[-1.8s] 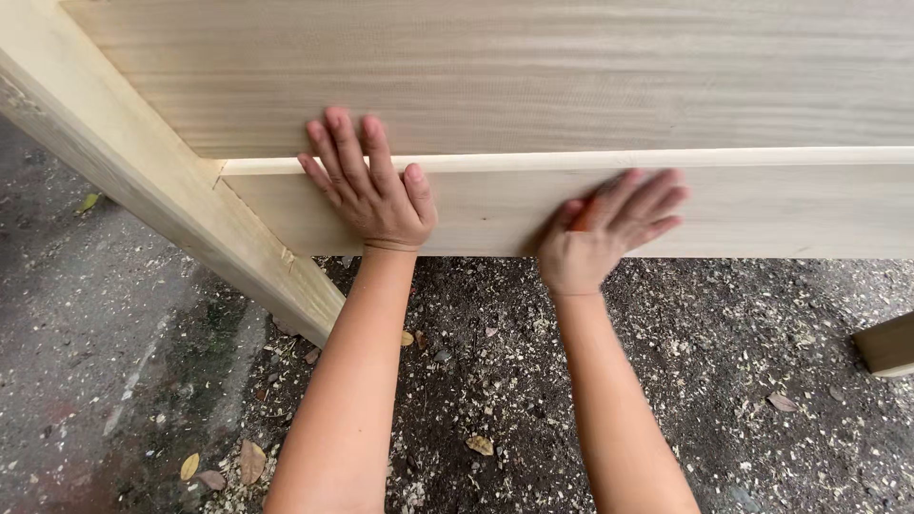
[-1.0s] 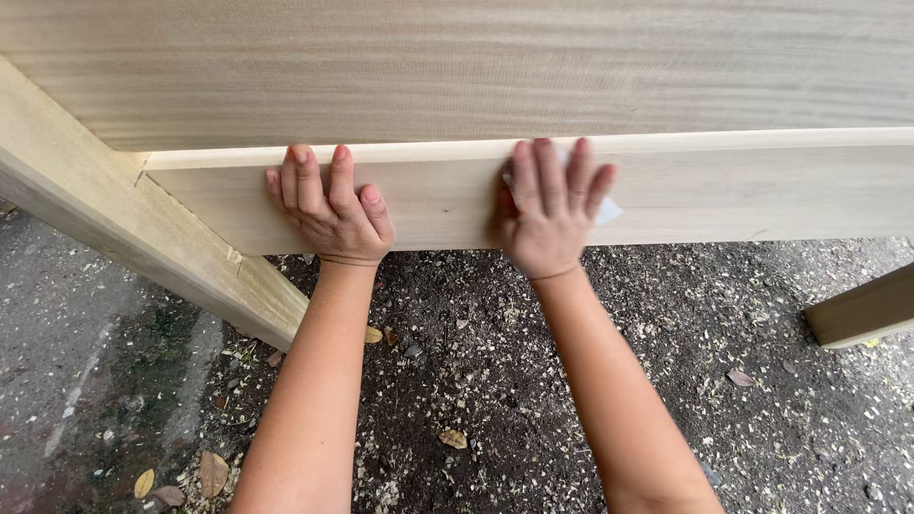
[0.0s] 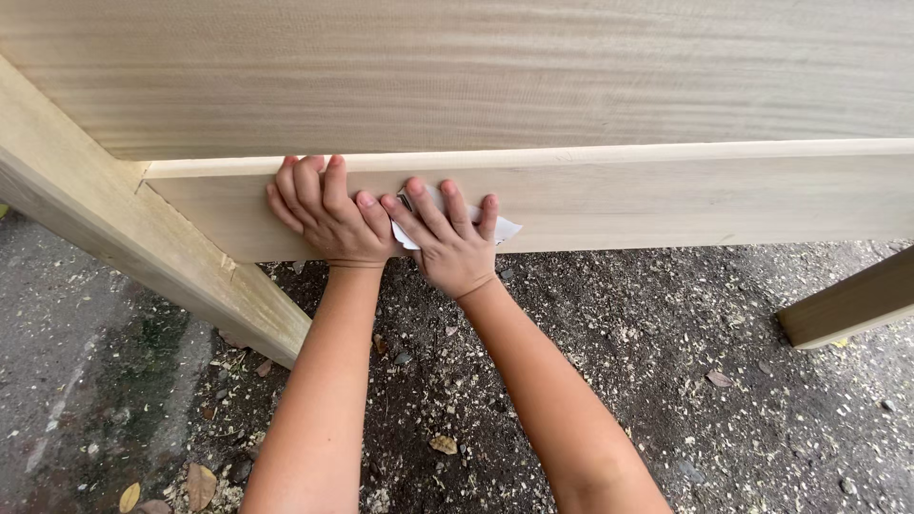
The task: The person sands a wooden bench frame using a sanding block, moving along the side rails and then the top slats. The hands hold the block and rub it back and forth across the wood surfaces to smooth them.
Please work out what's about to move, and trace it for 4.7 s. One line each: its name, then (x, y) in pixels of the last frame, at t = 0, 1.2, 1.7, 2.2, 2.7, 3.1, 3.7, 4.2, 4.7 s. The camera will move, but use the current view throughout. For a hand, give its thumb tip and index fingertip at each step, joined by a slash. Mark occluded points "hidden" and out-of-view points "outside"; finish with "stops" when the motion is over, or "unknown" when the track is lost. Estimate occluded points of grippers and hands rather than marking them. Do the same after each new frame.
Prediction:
orange sandpaper sheet with white backing: (454, 221) (506, 255) (628, 266) (738, 260) (664, 249) (492, 258) (461, 233) (641, 183) (761, 207)
right hand: (413, 224)/(392, 196) (552, 250)/(541, 233) (634, 251)/(611, 220) (744, 232)/(714, 207) (664, 233)/(647, 221) (490, 242)/(528, 256) (429, 215)/(466, 176) (607, 181)/(674, 173) (722, 203)/(780, 201)

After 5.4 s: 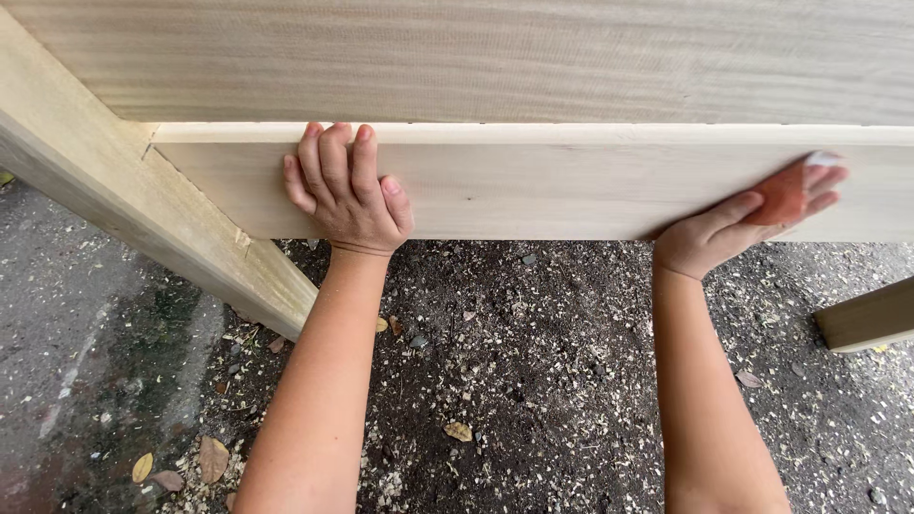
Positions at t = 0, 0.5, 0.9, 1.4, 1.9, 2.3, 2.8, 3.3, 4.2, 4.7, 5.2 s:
orange sandpaper sheet with white backing: (787, 190) (524, 182) (784, 169) (768, 164) (527, 185) outside (641, 58) (677, 99) (718, 104) (656, 107) (566, 114)
left hand: (388, 177)/(363, 129) (387, 177)/(363, 129) (386, 178)/(364, 129) (384, 177)/(361, 130) (383, 177)/(357, 129) (395, 164)/(372, 120) (372, 21)/outside (370, 25)/outside (374, 27)/outside (371, 28)/outside (367, 28)/outside
right hand: (749, 190)/(818, 179) (499, 205)/(490, 172) (749, 177)/(819, 176) (738, 167)/(754, 125) (501, 208)/(473, 182) (865, 136)/outside (589, 5)/outside (601, 114)/(568, 78) (639, 136)/(591, 109) (579, 150)/(533, 125) (543, 151)/(498, 132)

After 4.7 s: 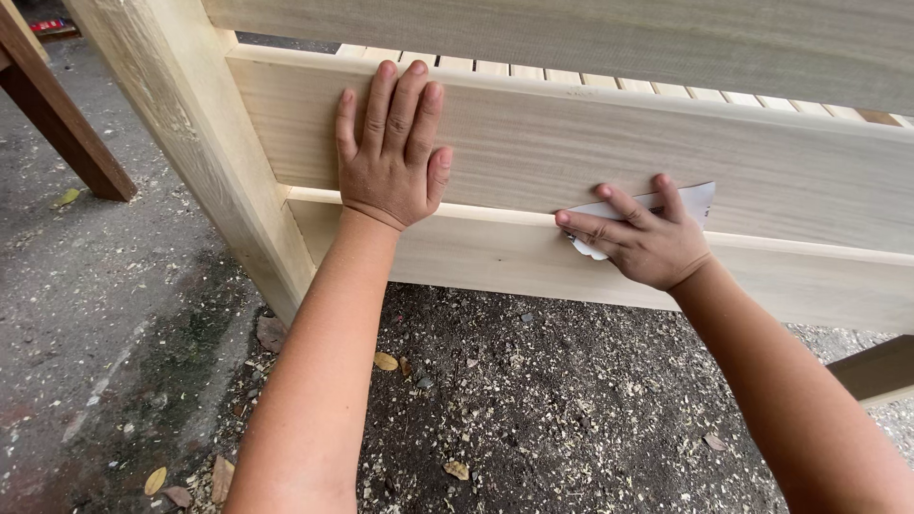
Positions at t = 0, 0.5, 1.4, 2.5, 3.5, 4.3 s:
orange sandpaper sheet with white backing: (637, 218) (571, 214) (622, 219) (646, 214) (554, 177) outside
left hand: (442, 146)/(431, 84) (439, 146)/(431, 85) (386, 148)/(401, 109) (389, 151)/(395, 98) (371, 154)/(336, 90) outside
right hand: (579, 241)/(546, 220) (551, 239)/(518, 220) (565, 237)/(539, 208) (595, 211)/(587, 169) (523, 185)/(506, 138) outside

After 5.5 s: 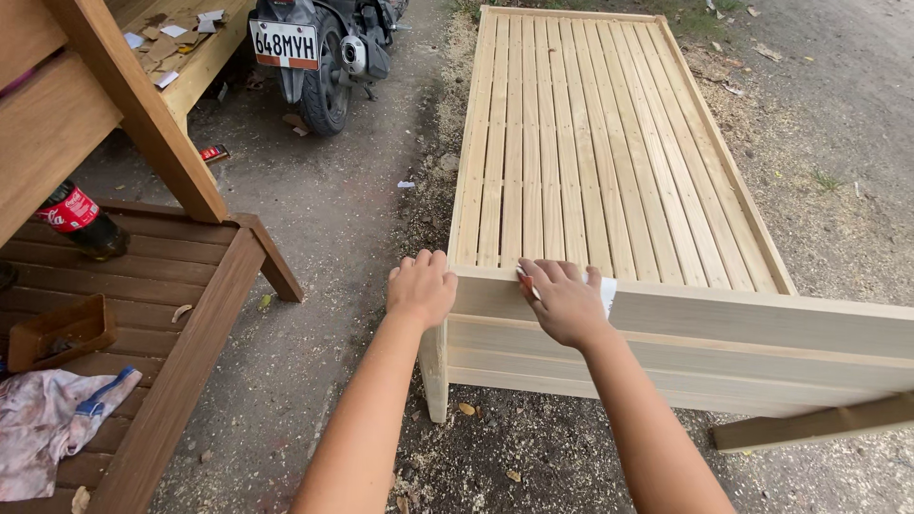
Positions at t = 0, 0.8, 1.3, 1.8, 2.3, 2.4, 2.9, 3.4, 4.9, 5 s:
orange sandpaper sheet with white backing: (571, 291) (563, 301) (507, 352) (502, 359) (552, 376) (565, 385) (494, 359) (499, 430) (481, 419) (492, 410)
left hand: (449, 272)/(439, 265) (467, 293)/(458, 305) (493, 311)/(489, 325) (488, 311)/(489, 309) (487, 310)/(489, 309) (487, 312)/(487, 310) (489, 313)/(488, 306) (512, 362)/(528, 339) (485, 333)/(502, 331) (482, 333)/(499, 331)
right hand: (524, 289)/(524, 261) (533, 300)/(550, 274) (492, 360)/(494, 332) (478, 363)/(484, 341) (513, 377)/(506, 334) (517, 375)/(522, 331) (474, 360)/(496, 332) (483, 427)/(489, 416) (465, 428)/(482, 397) (465, 423)/(484, 390)

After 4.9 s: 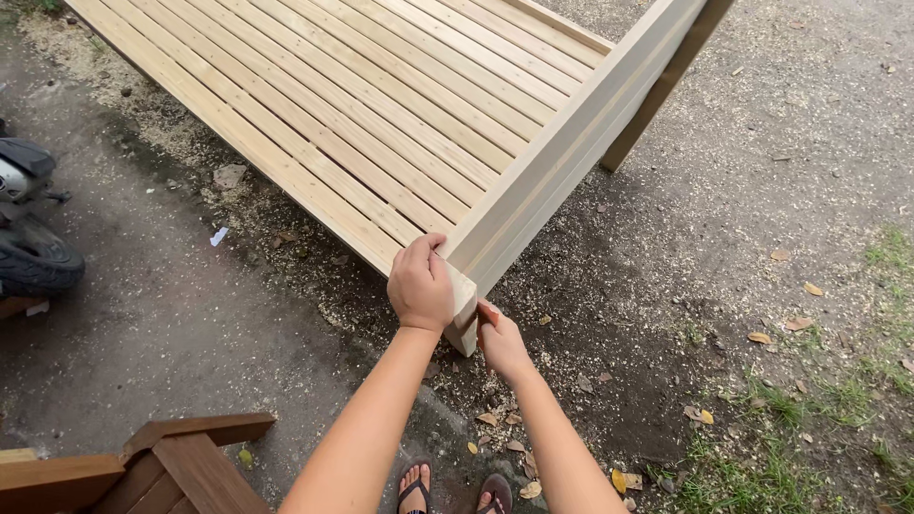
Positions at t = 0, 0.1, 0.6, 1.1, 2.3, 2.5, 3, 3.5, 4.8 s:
orange sandpaper sheet with white backing: (486, 307) (488, 293) (484, 306) (484, 319) (489, 296) (487, 289) (494, 281) (488, 283) (470, 282)
left hand: (433, 252)/(441, 237) (432, 254)/(440, 239) (430, 251)/(437, 239) (433, 248)/(441, 237) (437, 252)/(446, 242) (437, 251)/(445, 241) (447, 252)/(455, 242) (421, 248)/(429, 240) (419, 257)/(397, 236)
right hand: (485, 325)/(469, 295) (483, 321)/(468, 289) (479, 322)/(469, 286) (472, 308)/(476, 278) (485, 300)/(474, 284) (487, 299)/(473, 279) (501, 296)/(479, 280) (485, 286)/(466, 280) (461, 279)/(450, 264)

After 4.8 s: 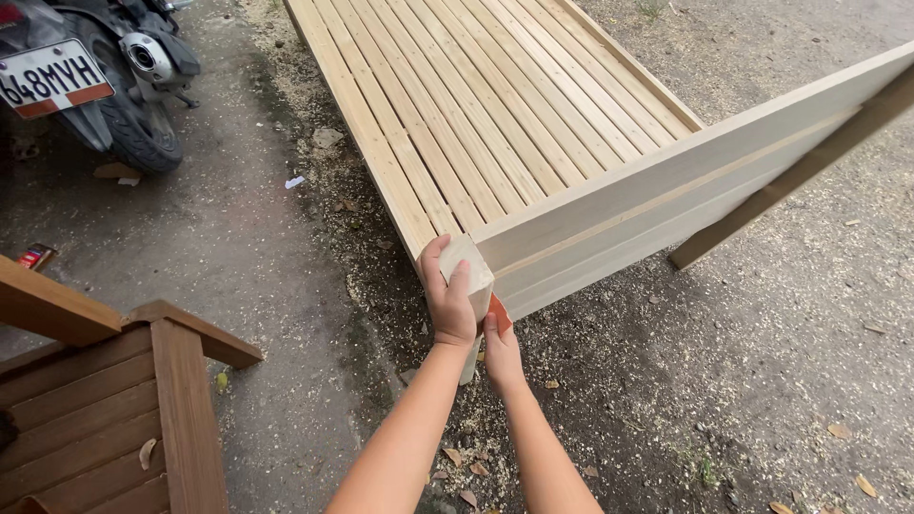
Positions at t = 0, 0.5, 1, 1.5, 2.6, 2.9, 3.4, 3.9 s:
orange sandpaper sheet with white backing: (498, 313) (482, 321) (485, 317) (497, 304) (484, 310) (477, 336) (475, 336) (478, 293)
left hand: (460, 263)/(448, 237) (434, 268)/(415, 232) (438, 271)/(415, 233) (447, 274)/(417, 231) (461, 304)/(422, 273) (459, 288)/(424, 254) (456, 283)/(421, 250) (459, 249)/(417, 215)
right hand: (490, 305)/(487, 288) (474, 312)/(469, 292) (481, 316)/(476, 296) (489, 318)/(485, 297) (476, 311)/(472, 292) (472, 335)/(470, 321) (469, 331)/(466, 315) (471, 290)/(471, 263)

